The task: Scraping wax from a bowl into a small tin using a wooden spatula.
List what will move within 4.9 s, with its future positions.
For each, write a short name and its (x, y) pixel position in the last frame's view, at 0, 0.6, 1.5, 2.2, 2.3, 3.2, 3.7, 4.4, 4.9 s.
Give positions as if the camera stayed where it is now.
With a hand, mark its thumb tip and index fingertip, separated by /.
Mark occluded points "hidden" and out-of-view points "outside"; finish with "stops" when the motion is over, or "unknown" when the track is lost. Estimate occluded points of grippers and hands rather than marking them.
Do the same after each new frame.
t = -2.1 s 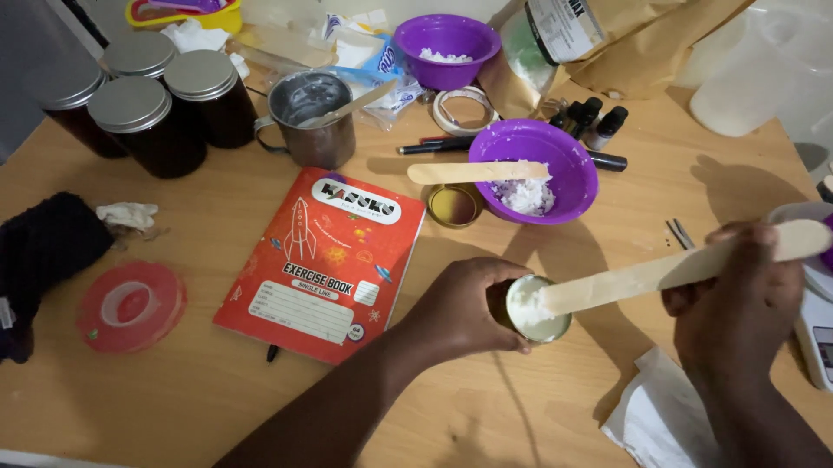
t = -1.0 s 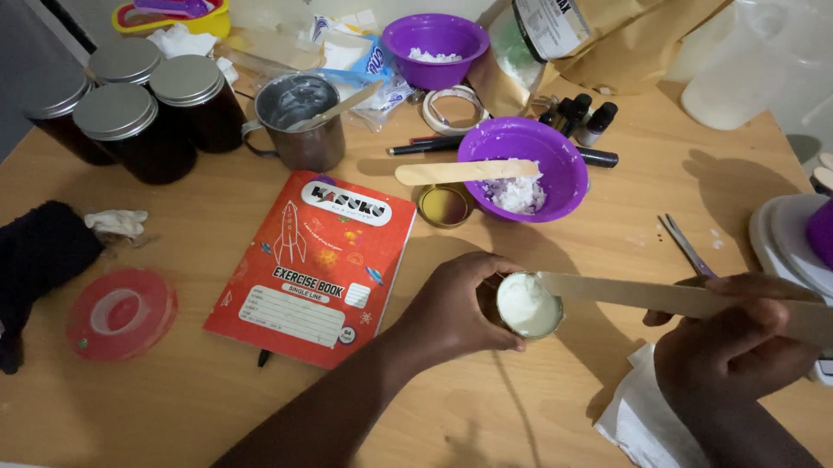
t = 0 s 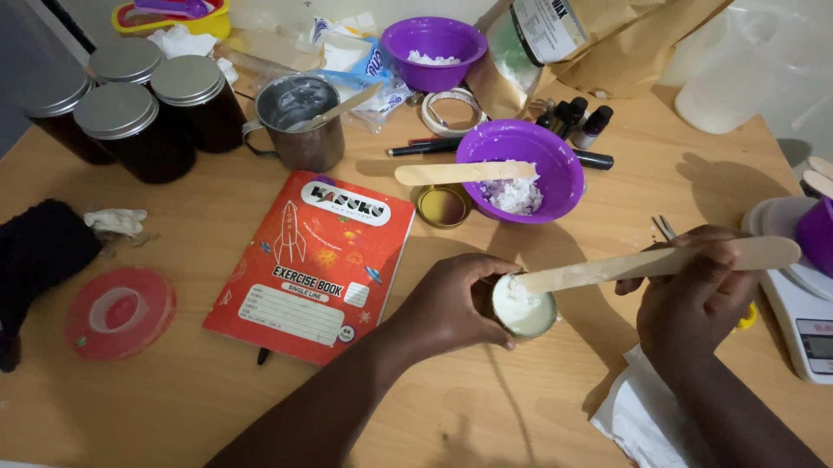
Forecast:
wooden spatula: (657, 264) (629, 252) (669, 324) (663, 277) (658, 276) (621, 256) (678, 291) (661, 261) (635, 257)
left hand: (514, 352)/(519, 270) (508, 350)/(517, 268) (519, 355)/(504, 283) (509, 353)/(518, 278) (508, 354)/(517, 277) (506, 343)/(528, 245) (510, 343)/(522, 272) stops
right hand: (724, 248)/(688, 250) (698, 218)/(659, 229) (743, 308)/(674, 324) (722, 258)/(683, 269) (722, 254)/(687, 261) (682, 222)/(648, 230) (758, 271)/(711, 282) (713, 220)/(681, 253) (691, 218)/(664, 235)

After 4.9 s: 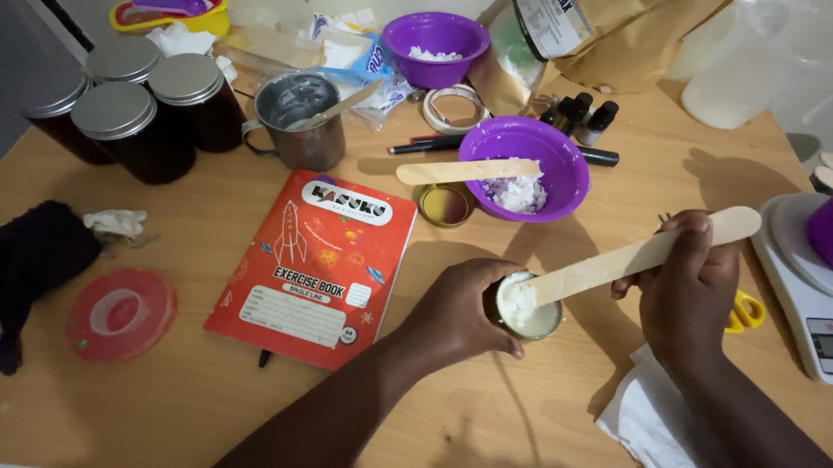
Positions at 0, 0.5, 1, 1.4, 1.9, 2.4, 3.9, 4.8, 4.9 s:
small round tin of wax: (527, 307) (526, 307) (526, 308) (527, 310) (528, 307) (528, 308) (529, 307) (532, 296) (533, 286)
wooden spatula: (640, 256) (610, 263) (696, 292) (686, 300) (697, 288) (693, 282) (621, 260) (687, 257) (693, 268)
left hand: (520, 362)/(526, 275) (512, 354)/(528, 261) (518, 346)/(521, 276) (508, 336)/(524, 268) (519, 357)/(520, 270) (520, 352)/(521, 279) (516, 355)/(525, 276) (514, 333)/(526, 263) (514, 313)/(527, 244)
right hand: (698, 216)/(670, 234) (664, 227)/(634, 238) (762, 272)/(706, 296) (754, 294)/(713, 291) (770, 276)/(738, 273) (738, 256)/(703, 276) (675, 222)/(648, 233) (769, 238)/(717, 241) (783, 256)/(729, 249)

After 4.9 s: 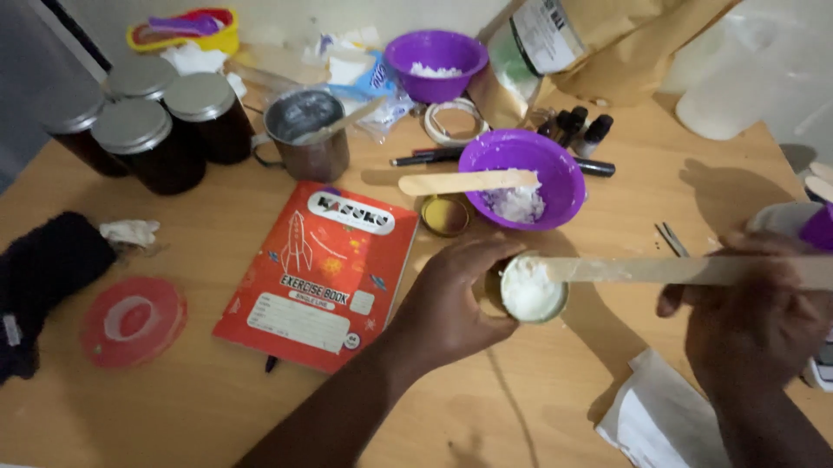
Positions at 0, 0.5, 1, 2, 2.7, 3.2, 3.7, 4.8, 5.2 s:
small round tin of wax: (532, 287) (547, 142) (547, 144) (542, 250) (546, 321) stops
wooden spatula: (690, 270) (641, 217) (648, 219) (663, 213) (616, 207) (616, 211) (643, 213) (671, 223) (696, 261)
left hand: (514, 313)/(527, 246) (486, 157)/(556, 115) (508, 131)/(577, 111) (543, 276)/(531, 222) (430, 175)/(444, 183) (435, 182)/(450, 187) (429, 179)/(442, 182) (517, 306)/(509, 246) (522, 366)/(539, 282)
right hand: (776, 258)/(725, 252) (668, 255)/(662, 229) (672, 249)/(662, 235) (708, 222)/(683, 221) (646, 224)/(632, 214) (642, 228)/(628, 220) (679, 220)/(651, 219) (747, 220)/(712, 219) (779, 223)/(747, 237)

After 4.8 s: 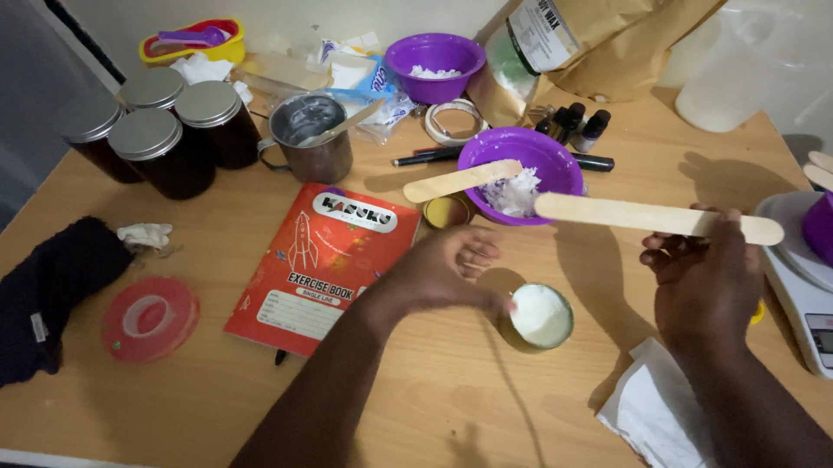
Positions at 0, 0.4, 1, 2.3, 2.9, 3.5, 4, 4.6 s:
wooden spatula: (657, 218) (683, 255) (681, 297) (672, 270) (662, 261) (641, 257) (635, 256) (621, 255)
left hand: (507, 302)/(501, 245) (516, 360)/(531, 279) (524, 364)/(525, 301) stops
right hand: (729, 213)/(695, 213) (759, 215)/(730, 229) (754, 279)/(699, 285) (721, 236)/(684, 255) (708, 221)/(672, 243) (691, 208)/(658, 235) (683, 206)/(655, 230) (666, 204)/(641, 228)

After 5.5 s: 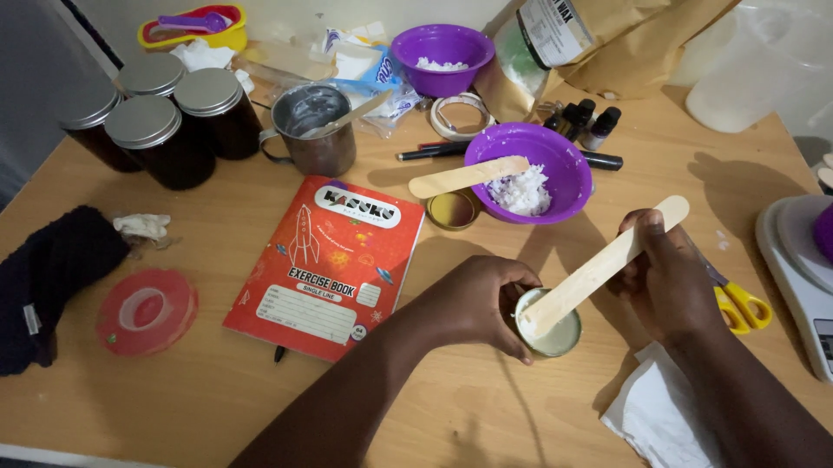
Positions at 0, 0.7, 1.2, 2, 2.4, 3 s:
wooden spatula: (605, 265) (680, 257) (697, 280) (697, 301) (692, 283) (671, 263)
left hand: (528, 368)/(541, 304) (532, 367)/(539, 291) (530, 359)/(542, 286) (531, 363)/(540, 294) (528, 361)/(540, 298) (527, 363)/(550, 298)
right hand: (653, 207)/(624, 237) (741, 204)/(706, 229) (800, 255)/(763, 267) (784, 283)/(725, 300) (749, 248)/(701, 271) (724, 217)/(684, 245)

